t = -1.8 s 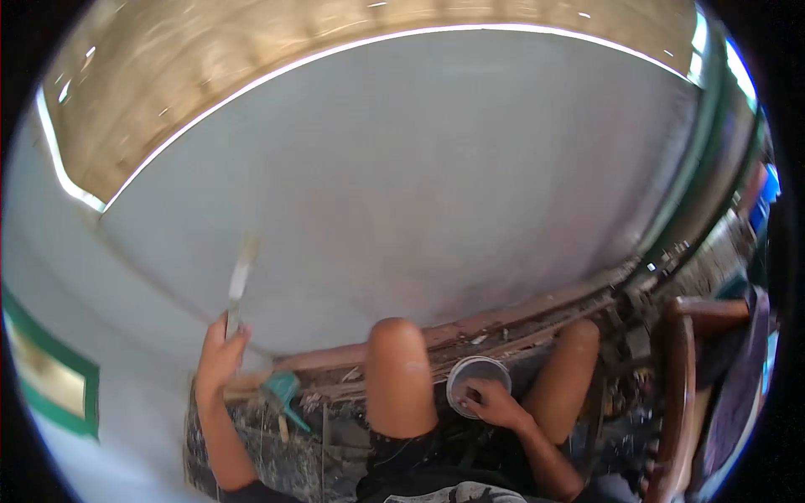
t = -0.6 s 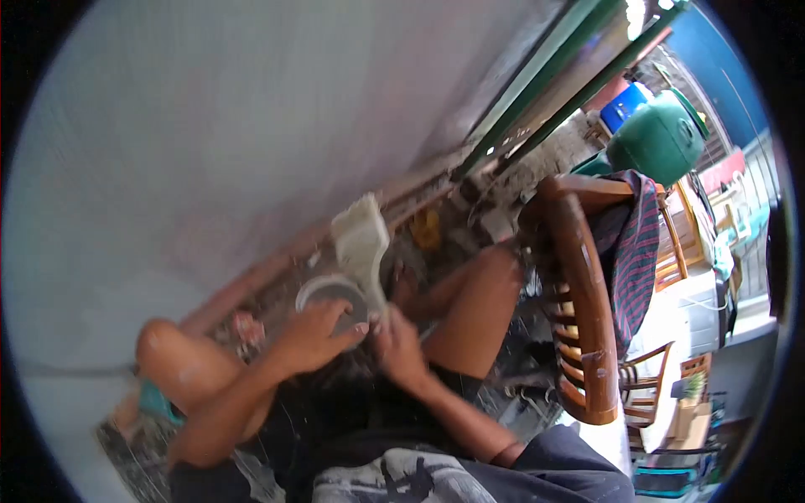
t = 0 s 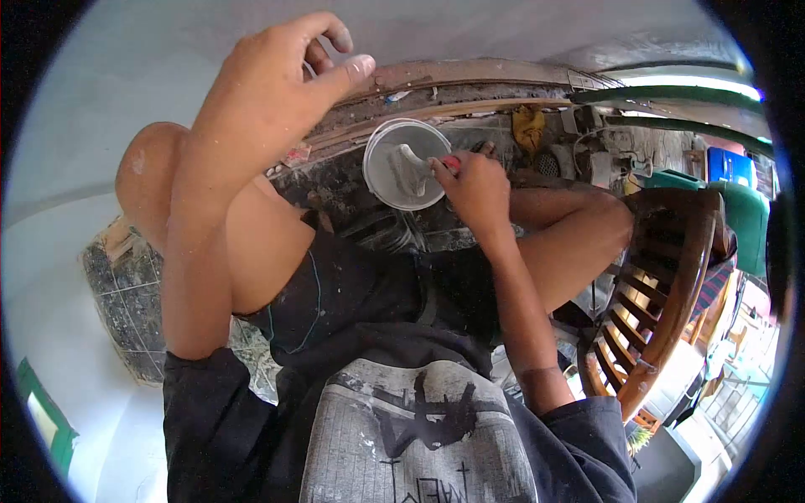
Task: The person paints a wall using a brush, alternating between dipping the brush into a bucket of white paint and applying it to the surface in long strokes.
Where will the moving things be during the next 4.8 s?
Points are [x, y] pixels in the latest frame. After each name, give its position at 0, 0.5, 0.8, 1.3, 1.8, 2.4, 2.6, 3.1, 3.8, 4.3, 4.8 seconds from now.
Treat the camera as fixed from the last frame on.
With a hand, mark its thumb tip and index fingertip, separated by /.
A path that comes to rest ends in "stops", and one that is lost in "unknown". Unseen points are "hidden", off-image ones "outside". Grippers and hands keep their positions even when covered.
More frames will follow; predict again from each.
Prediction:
wide paintbrush with red-tipped handle: [421, 169] [396, 155] [406, 152] [449, 156] [428, 139] [450, 110] [456, 107] [429, 118] [443, 119] [438, 110] [446, 122]
left hand: [365, 65]/[342, 57] [351, 58]/[332, 61] [359, 59]/[338, 58] [387, 85]/[373, 75] [380, 98]/[365, 79] [410, 99]/[404, 74] [399, 107]/[393, 85] [407, 112]/[401, 100] [408, 105]/[401, 91] [406, 96]/[405, 78] [386, 97]/[380, 75]
right hand: [439, 165]/[451, 165] [391, 154]/[403, 158] [408, 157]/[416, 156] [450, 164]/[460, 161] [425, 156]/[434, 151] [428, 136]/[437, 133] [434, 132]/[447, 135] [425, 144]/[437, 143] [433, 142]/[446, 141] [433, 135]/[447, 138] [445, 129]/[450, 129]

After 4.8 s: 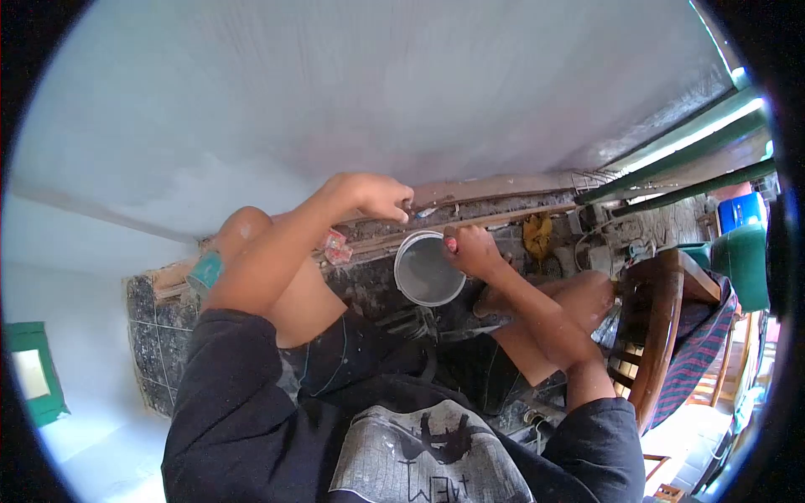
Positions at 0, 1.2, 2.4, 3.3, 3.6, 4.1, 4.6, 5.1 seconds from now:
wide paintbrush with red-tipped handle: [450, 238] [471, 247] [630, 125] hidden [693, 42] [679, 42] [678, 33] [701, 38]
left hand: [405, 221]/[403, 204] [379, 217]/[380, 203] [369, 199]/[364, 182] [368, 213]/[363, 194] [370, 209]/[365, 189] [371, 208]/[367, 189] stops
right hand: [449, 243]/[454, 244] [480, 230]/[492, 233] [659, 144]/[649, 145] unknown

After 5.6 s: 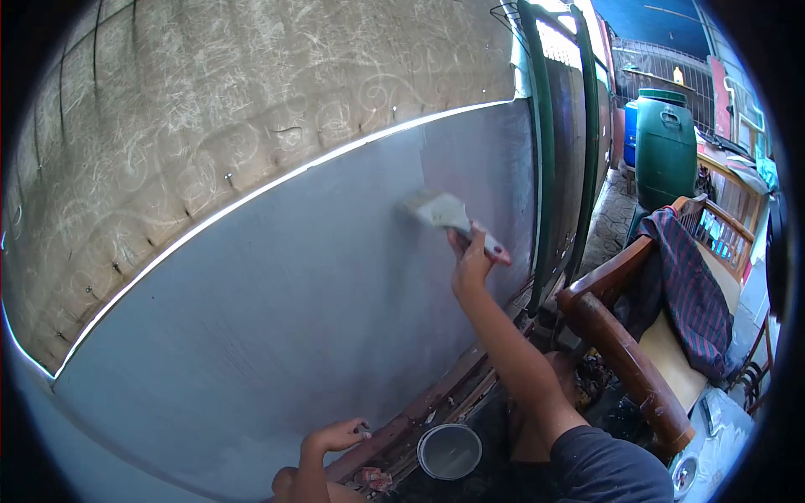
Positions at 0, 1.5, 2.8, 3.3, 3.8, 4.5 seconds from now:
wide paintbrush with red-tipped handle: [454, 219] [471, 223] [459, 149] [485, 172] [484, 210] [467, 232]
right hand: [475, 224]/[471, 222] [492, 223]/[489, 224] [474, 150]/[480, 155] [502, 175]/[496, 174] [503, 213]/[496, 212] [489, 237]/[480, 235]

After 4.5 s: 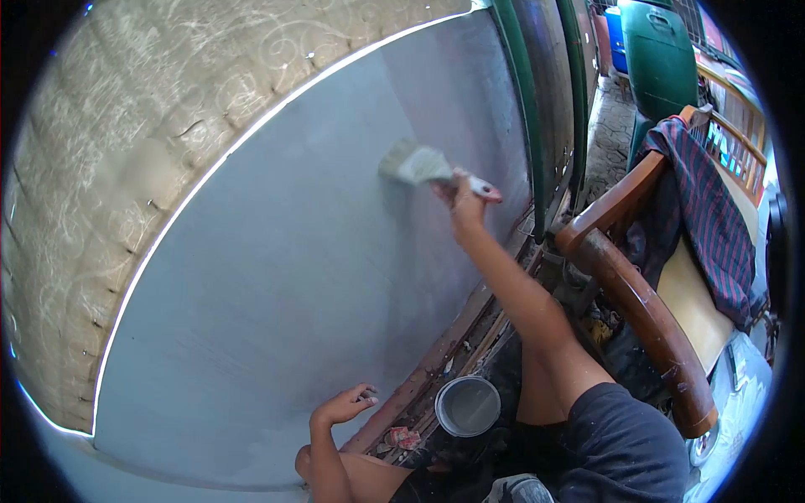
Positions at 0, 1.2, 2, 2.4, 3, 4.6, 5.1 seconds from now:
wide paintbrush with red-tipped handle: [436, 171] [436, 210] [447, 232] [460, 239] [449, 195] [447, 273] [446, 282]
left hand: [377, 400]/[375, 391] [382, 397]/[381, 389] [378, 401]/[376, 390] [370, 402]/[368, 393] [378, 399]/[377, 390] outside unknown
right hand: [463, 172]/[453, 171] [454, 211]/[450, 207] [467, 227]/[463, 226] [474, 227]/[472, 228] [470, 201]/[464, 195] [455, 266]/[457, 261] unknown

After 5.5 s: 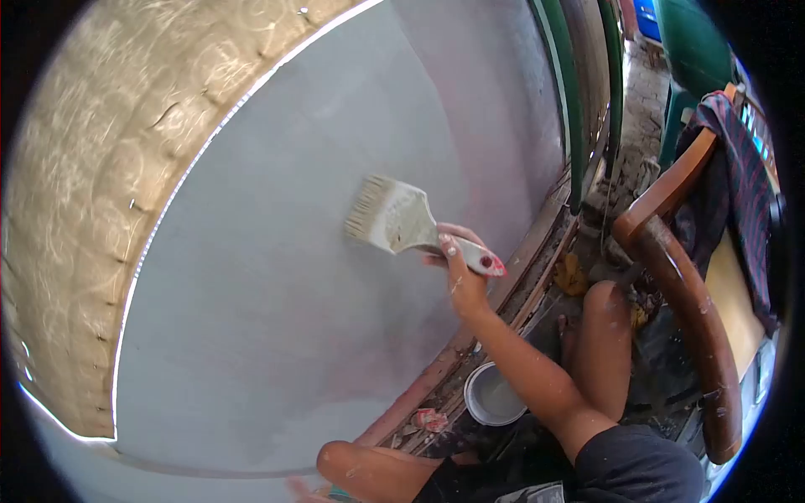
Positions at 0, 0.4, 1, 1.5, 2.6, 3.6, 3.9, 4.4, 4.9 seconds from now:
wide paintbrush with red-tipped handle: [478, 270] [476, 278] [506, 288] [486, 254] [492, 215] [514, 258] [502, 243] [495, 248] [476, 388]

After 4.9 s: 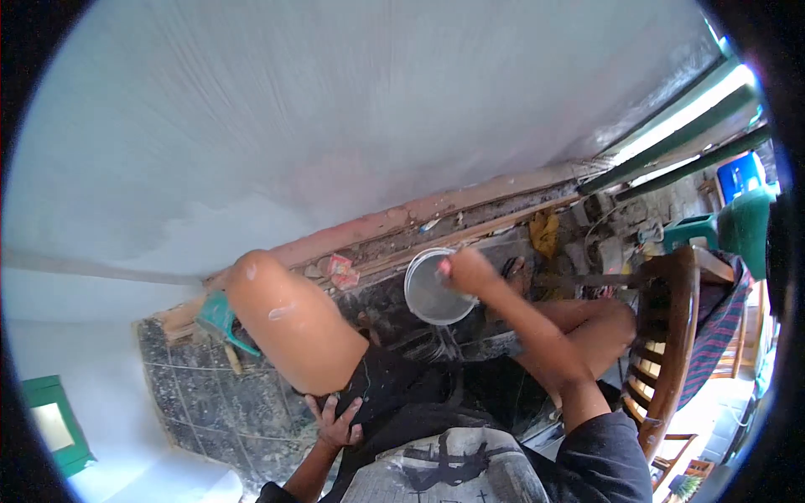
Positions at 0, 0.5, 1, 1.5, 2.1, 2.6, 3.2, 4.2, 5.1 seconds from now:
wide paintbrush with red-tipped handle: [443, 272] [430, 290] [475, 270] [484, 271] [476, 264] [483, 265] [487, 264] [436, 284] [467, 292]
right hand: [444, 273]/[457, 270] [434, 295]/[441, 291] [477, 278]/[481, 264] [484, 272]/[486, 257] [482, 272]/[482, 259] [485, 269]/[485, 259] [487, 267]/[488, 257] [443, 290]/[444, 287] [476, 294]/[476, 287]

